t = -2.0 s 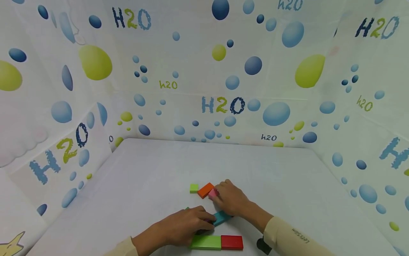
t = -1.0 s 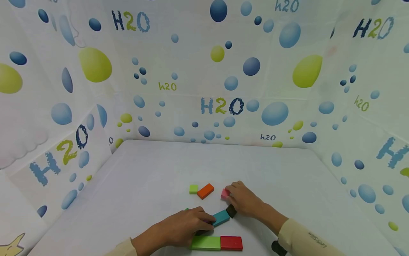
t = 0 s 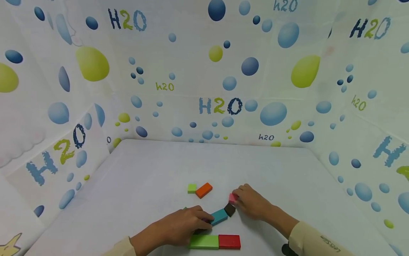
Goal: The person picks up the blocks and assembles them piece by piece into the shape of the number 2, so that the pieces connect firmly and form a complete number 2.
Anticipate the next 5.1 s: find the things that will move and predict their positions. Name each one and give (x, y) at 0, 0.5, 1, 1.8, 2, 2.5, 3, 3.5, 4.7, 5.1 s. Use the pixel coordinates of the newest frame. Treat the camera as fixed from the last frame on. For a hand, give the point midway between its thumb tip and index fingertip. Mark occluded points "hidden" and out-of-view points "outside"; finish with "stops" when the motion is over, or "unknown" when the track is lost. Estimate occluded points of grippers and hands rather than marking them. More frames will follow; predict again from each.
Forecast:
small lime green block: (192, 188) (192, 188) (192, 188) (192, 188) (192, 188) (192, 188) (192, 188) (192, 188) (192, 186) (205, 180)
right hand: (228, 200) (229, 202) (229, 202) (229, 201) (229, 200) (218, 194) (209, 189) (197, 186) (189, 184) (200, 181)

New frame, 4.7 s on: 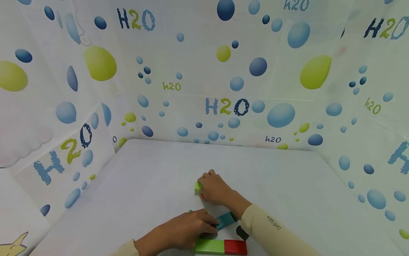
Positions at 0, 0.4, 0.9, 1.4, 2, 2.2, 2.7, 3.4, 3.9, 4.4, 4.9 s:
small lime green block: (198, 188) (211, 182) (226, 185) (233, 191) (235, 193) stops
right hand: (195, 186) (206, 183) (221, 186) (228, 191) (230, 192) (231, 192) (232, 193) (218, 188) (209, 187) (207, 191) (209, 193)

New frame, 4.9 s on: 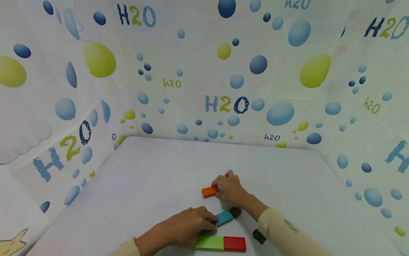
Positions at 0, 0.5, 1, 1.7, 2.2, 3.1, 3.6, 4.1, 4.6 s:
orange rectangular block: (210, 191) (216, 189) (219, 189) stops
small dark green block: (190, 209) (190, 209) (190, 209) (190, 209) (190, 209) (192, 214) (195, 205) (201, 193) hidden
left hand: (206, 235) (206, 235) (206, 235) (207, 227) (189, 209) (187, 215) (188, 206) (194, 193) unknown
right hand: (208, 190) (214, 190) (218, 189) (219, 189) (224, 184) (232, 192) (236, 196) (237, 198) unknown

